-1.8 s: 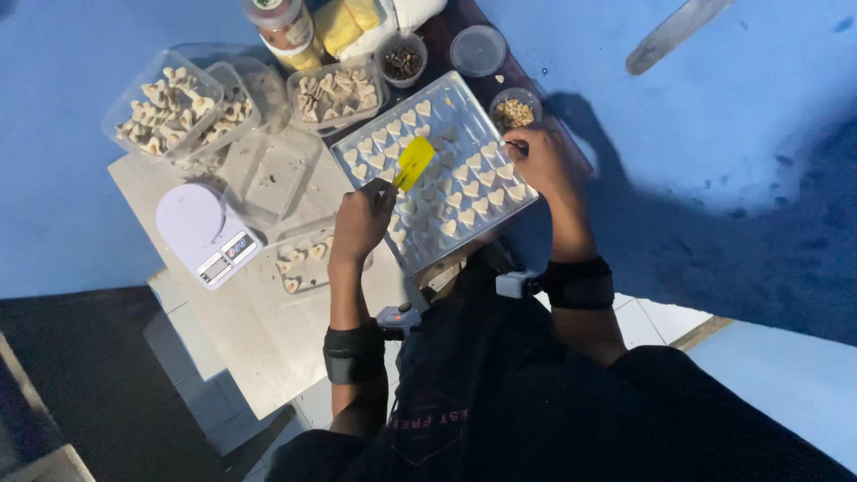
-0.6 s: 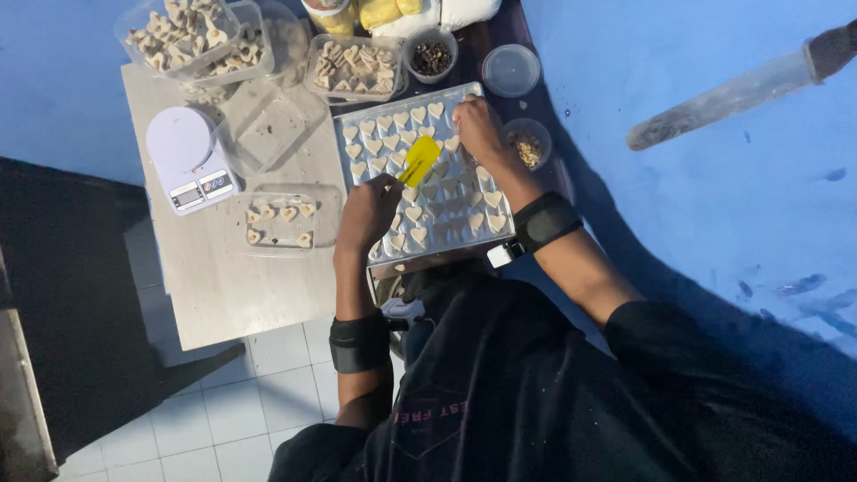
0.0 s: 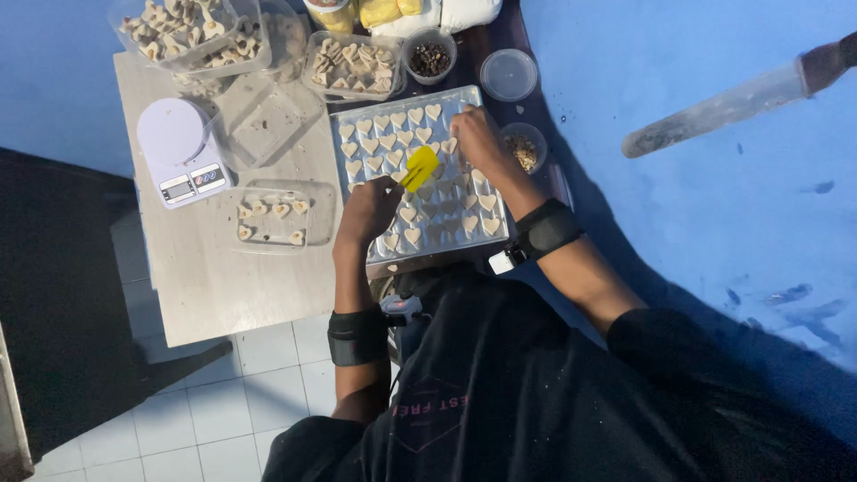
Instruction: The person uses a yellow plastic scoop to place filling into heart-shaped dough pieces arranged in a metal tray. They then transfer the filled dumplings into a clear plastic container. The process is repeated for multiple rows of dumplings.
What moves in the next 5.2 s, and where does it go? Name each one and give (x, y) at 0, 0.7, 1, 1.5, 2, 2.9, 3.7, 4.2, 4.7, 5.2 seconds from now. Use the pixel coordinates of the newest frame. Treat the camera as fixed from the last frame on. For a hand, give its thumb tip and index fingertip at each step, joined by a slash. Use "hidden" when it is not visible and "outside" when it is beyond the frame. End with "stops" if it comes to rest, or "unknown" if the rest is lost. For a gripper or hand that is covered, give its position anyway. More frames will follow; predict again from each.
yellow plastic spatula: (415, 171) (426, 172) (423, 173) (420, 168) (435, 165) (447, 146) (390, 160) (311, 189) (268, 205) (274, 196)
heart-shaped dough piece: (449, 146) (449, 146) (449, 146) (449, 146) (449, 146) hidden (399, 134) (327, 169) (319, 219) hidden
left hand: (400, 189)/(398, 190) (411, 184)/(408, 185) (408, 187)/(406, 186) (405, 182)/(402, 182) (420, 177)/(415, 177) (431, 153)/(433, 159) (371, 171)/(374, 179) (292, 205)/(294, 210) (247, 226)/(253, 227) (252, 216)/(257, 220)
right hand: (463, 132)/(454, 132) (445, 138)/(436, 131) (449, 141)/(439, 134) (444, 148)/(439, 137) (463, 145)/(457, 136) (471, 151)/(462, 128) (403, 142)/(404, 127) (331, 177)/(326, 159) (323, 227)/(319, 216) (323, 233)/(327, 229)

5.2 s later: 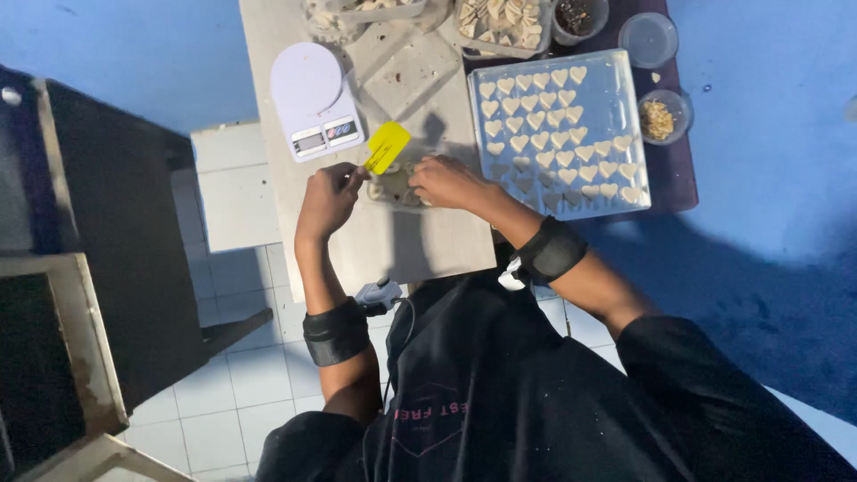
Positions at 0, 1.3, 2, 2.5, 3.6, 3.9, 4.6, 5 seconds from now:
yellow plastic spatula: (383, 151) (650, 66) (631, 68) (561, 99) (555, 104) (554, 103) (573, 94) (588, 74)
left hand: (362, 170)/(363, 175) (619, 81)/(612, 85) (605, 81)/(594, 85) (544, 108)/(536, 116) (540, 111)/(529, 118) (538, 112)/(527, 117) (556, 101)/(547, 105) (577, 79)/(565, 86)
right hand: (419, 194)/(422, 191) (663, 93)/(657, 84) (668, 93)/(671, 89) (610, 79)/(605, 70) (573, 84)/(577, 81) (578, 85)/(582, 72) (606, 70)/(605, 61) (625, 73)/(616, 52)

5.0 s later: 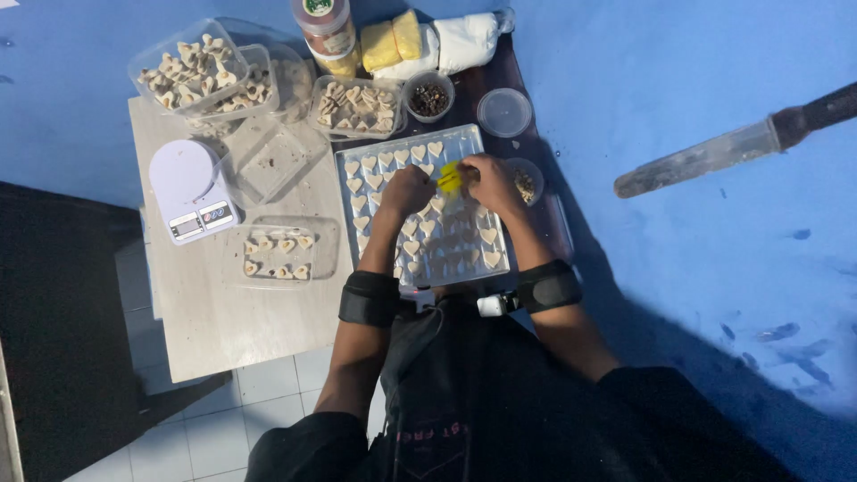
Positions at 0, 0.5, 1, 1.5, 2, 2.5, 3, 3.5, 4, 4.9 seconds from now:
yellow plastic spatula: (446, 179) (421, 188) (321, 234) (252, 263) (220, 269) (218, 259) (267, 232) (409, 201) (490, 173) (473, 167)
heart-shaped dough piece: (438, 181) (440, 170) (346, 207) (314, 247) (305, 252) (298, 257) (291, 262) stops
left hand: (436, 184)/(429, 189) (402, 200)/(406, 207) (300, 247)/(304, 252) (230, 275)/(235, 279) (199, 285)/(206, 292) (194, 276)/(205, 282) (241, 247)/(245, 254) (386, 211)/(382, 213) (471, 186)/(462, 187) (458, 182)/(449, 186)
right hand: (472, 181)/(461, 165) (438, 179)/(434, 163) (337, 225)/(327, 206) (289, 266)/(284, 251) (277, 279)/(276, 270) (275, 277)/(274, 270) (291, 252)/(292, 241) (476, 202)/(478, 194) (542, 176)/(544, 165) (532, 158)/(538, 156)

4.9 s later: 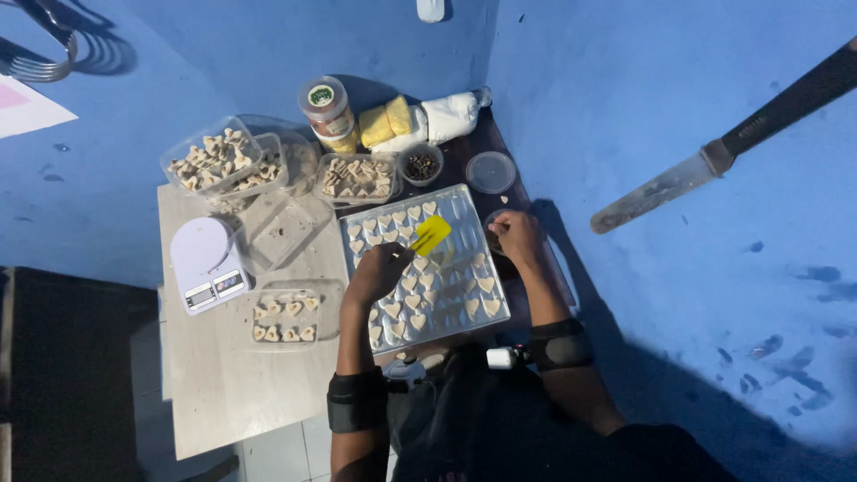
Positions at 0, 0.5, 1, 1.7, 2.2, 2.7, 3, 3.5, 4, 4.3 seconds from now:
yellow plastic spatula: (426, 238) (411, 270) (407, 275) (402, 270) (411, 266) (417, 252) (433, 260) (442, 258) (440, 254) (439, 249)
heart-shaped dough piece: hidden (440, 256) (440, 256) (440, 256) (440, 256) hidden hidden hidden hidden (459, 245)
left hand: (411, 253)/(406, 257) (395, 282)/(391, 283) (393, 285)/(387, 287) (387, 280)/(382, 281) (398, 277)/(393, 275) (408, 263)/(398, 261) (420, 266)/(413, 270) (423, 265)/(418, 269) (420, 260)/(416, 268) (425, 258)/(424, 268)
right hand: (489, 225)/(495, 223) (457, 256)/(456, 250) (444, 252)/(439, 250) (439, 252)/(439, 250) (442, 258)/(442, 252) (458, 237)/(459, 238) (455, 239)/(460, 239) (456, 243)/(460, 243) stops

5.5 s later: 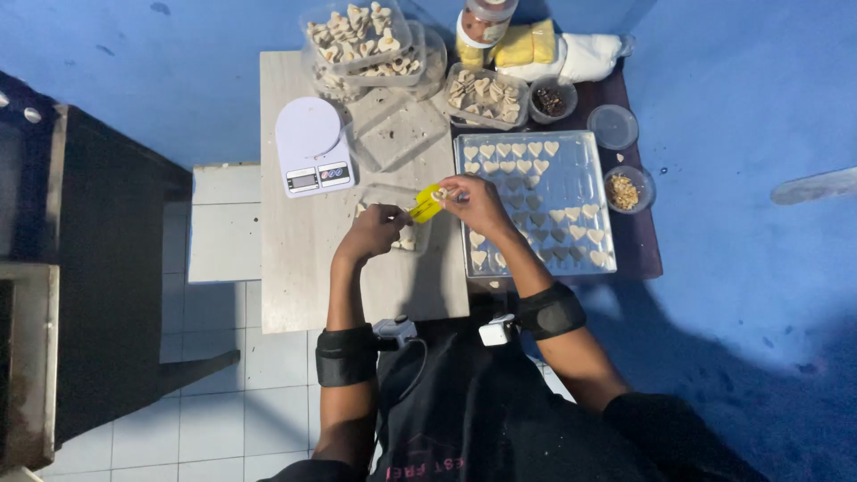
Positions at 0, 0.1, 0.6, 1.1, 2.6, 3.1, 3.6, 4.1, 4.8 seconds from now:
yellow plastic spatula: (424, 206) (413, 209) (379, 219) (364, 212) (503, 180) (580, 180) (619, 171) (616, 169) (562, 179)
heart-shaped dough piece: (441, 195) (430, 198) (402, 210) (402, 225) hidden (425, 230) stops
left hand: (405, 220)/(408, 225) (395, 223)/(398, 230) (363, 227)/(363, 235) (346, 222)/(345, 224) (483, 194)/(471, 199) (560, 192)/(547, 196) (603, 182)/(589, 187) (600, 180)/(586, 183) (550, 196)/(536, 200)
right hand: (441, 201)/(441, 184) (429, 205)/(429, 190) (399, 220)/(401, 201) (404, 229)/(398, 220) (537, 215)/(538, 209) (624, 201)/(621, 196) (630, 193)/(631, 191) (640, 191)/(637, 187) (645, 175)/(641, 174)

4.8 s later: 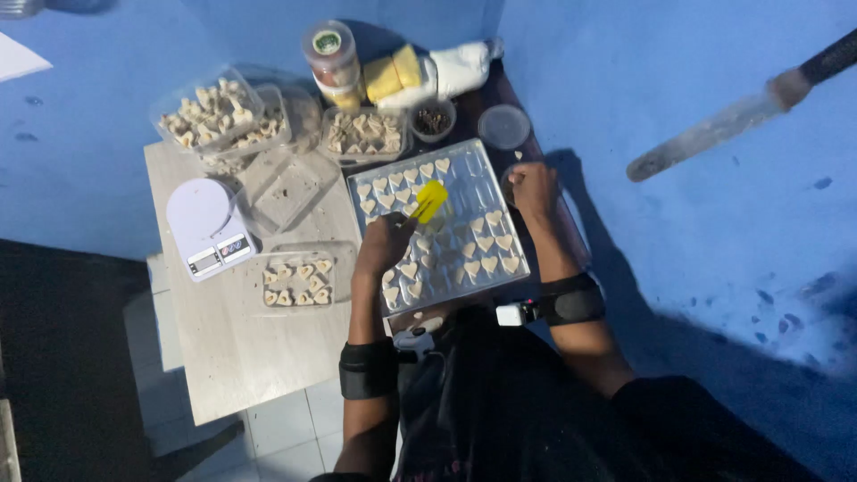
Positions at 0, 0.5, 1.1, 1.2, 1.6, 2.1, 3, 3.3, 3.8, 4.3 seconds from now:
yellow plastic spatula: (426, 205) (391, 239) (380, 246) (382, 243) (388, 236) (401, 235) (410, 232) (418, 228) (397, 226) (305, 258)
heart-shaped dough piece: hidden (424, 216) (424, 216) (424, 216) (424, 216) (424, 216) hidden hidden (425, 210) (347, 231)
left hand: (416, 226)/(409, 232) (380, 252)/(374, 254) (369, 258)/(363, 259) (370, 255)/(364, 257) (377, 247)/(370, 247) (390, 243)/(385, 243) (394, 239)/(389, 244) (404, 234)/(396, 238) (382, 238)/(385, 244) (289, 272)/(300, 278)
right hand: (514, 174)/(512, 173) (435, 214)/(431, 206) (412, 220)/(412, 217) (411, 219)/(414, 215) (417, 214)/(420, 209) (423, 215)/(424, 206) (431, 218)/(427, 213) (432, 218)/(429, 212) (411, 223)/(405, 209) (317, 250)/(311, 237)

